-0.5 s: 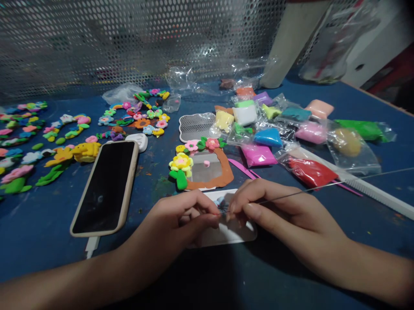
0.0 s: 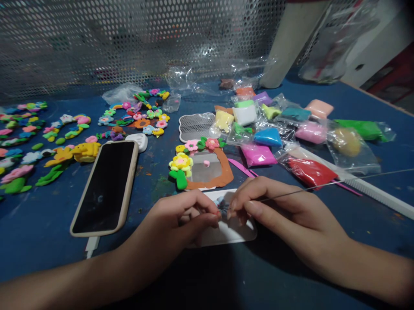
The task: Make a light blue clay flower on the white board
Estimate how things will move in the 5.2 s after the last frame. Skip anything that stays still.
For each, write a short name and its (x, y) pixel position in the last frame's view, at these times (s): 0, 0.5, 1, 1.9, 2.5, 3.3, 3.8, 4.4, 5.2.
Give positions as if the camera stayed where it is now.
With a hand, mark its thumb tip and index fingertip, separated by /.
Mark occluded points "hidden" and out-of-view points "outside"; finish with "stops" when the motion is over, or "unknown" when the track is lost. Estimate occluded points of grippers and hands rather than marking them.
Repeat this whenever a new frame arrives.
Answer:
long thin metal rod: (320, 186) (319, 184) (315, 178) (312, 176) (311, 177) (318, 176) (327, 173) (293, 274) (392, 288)
left hand: (221, 216)/(217, 227) (215, 207)/(211, 216) (209, 203)/(206, 212) (214, 207)/(209, 217) (213, 207)/(209, 217) (215, 208)/(210, 219) (216, 207)/(212, 218) (247, 225)/(250, 248) (120, 177)/(142, 181)
right hand: (242, 205)/(235, 217) (244, 201)/(238, 216) (237, 197)/(236, 216) (236, 198)/(235, 215) (235, 200)/(234, 218) (235, 201)/(234, 217) (236, 201)/(237, 219) (249, 234)/(221, 218) (267, 217)/(244, 221)

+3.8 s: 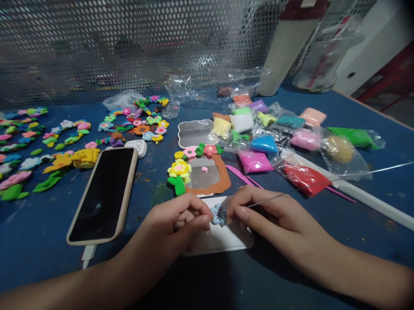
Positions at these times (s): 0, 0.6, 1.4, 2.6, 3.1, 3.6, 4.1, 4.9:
long thin metal rod: (317, 183) (285, 284) (377, 298) (369, 291) (371, 276) (372, 284) hidden (366, 305)
left hand: (213, 216)/(209, 226) (243, 234)/(246, 257) (120, 185)/(141, 190) (255, 301)/outside (243, 234)/(231, 237) (232, 215)/(225, 221) (234, 219)/(227, 226) (236, 222)/(227, 244)
right hand: (233, 210)/(233, 228) (244, 244)/(217, 228) (261, 227)/(240, 230) (264, 224)/(249, 239) (274, 210)/(258, 204) (266, 211)/(249, 218) (314, 223)/(249, 196) (259, 240)/(223, 216)

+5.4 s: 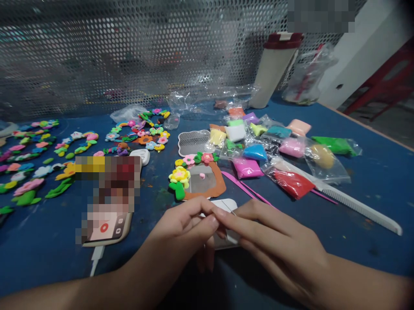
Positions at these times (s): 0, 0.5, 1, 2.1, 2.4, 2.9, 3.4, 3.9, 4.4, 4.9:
long thin metal rod: (285, 267) (278, 265) (309, 246) (303, 240) (304, 240) (305, 236) (290, 221) (291, 207) (289, 234) (286, 233)
left hand: (223, 216)/(224, 235) (225, 219)/(223, 232) (222, 213)/(221, 230) (223, 218)/(223, 236) (223, 218)/(223, 237) (220, 216)/(218, 235) (201, 207)/(197, 227) (205, 218)/(209, 218) (203, 212)/(220, 219) (205, 213)/(219, 219)
right hand: (243, 236)/(215, 217) (238, 241)/(207, 226) (240, 214)/(213, 205) (244, 225)/(244, 240) (244, 227)/(244, 242) (248, 220)/(248, 235) (232, 213)/(238, 228) (241, 205)/(242, 220) (242, 222)/(236, 230) (247, 225)/(240, 232)

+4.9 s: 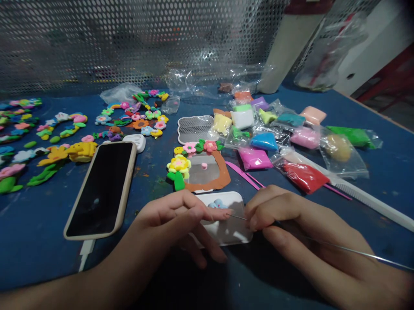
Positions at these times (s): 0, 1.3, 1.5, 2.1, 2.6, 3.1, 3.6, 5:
left hand: (210, 211)/(227, 218) (210, 205)/(217, 218) (209, 204)/(218, 217) (210, 205)/(218, 218) stops

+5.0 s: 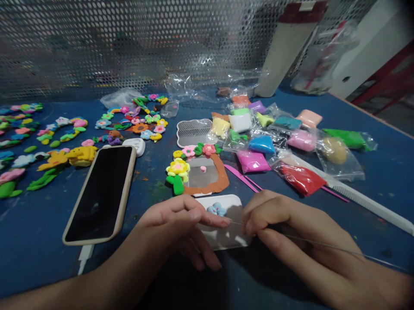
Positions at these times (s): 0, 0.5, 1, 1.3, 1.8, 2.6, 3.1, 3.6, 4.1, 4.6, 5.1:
long thin metal rod: (327, 246) (327, 248) (326, 247) (326, 249) (326, 249) (327, 248) (327, 248) (330, 248) (331, 247) (334, 247) (336, 247)

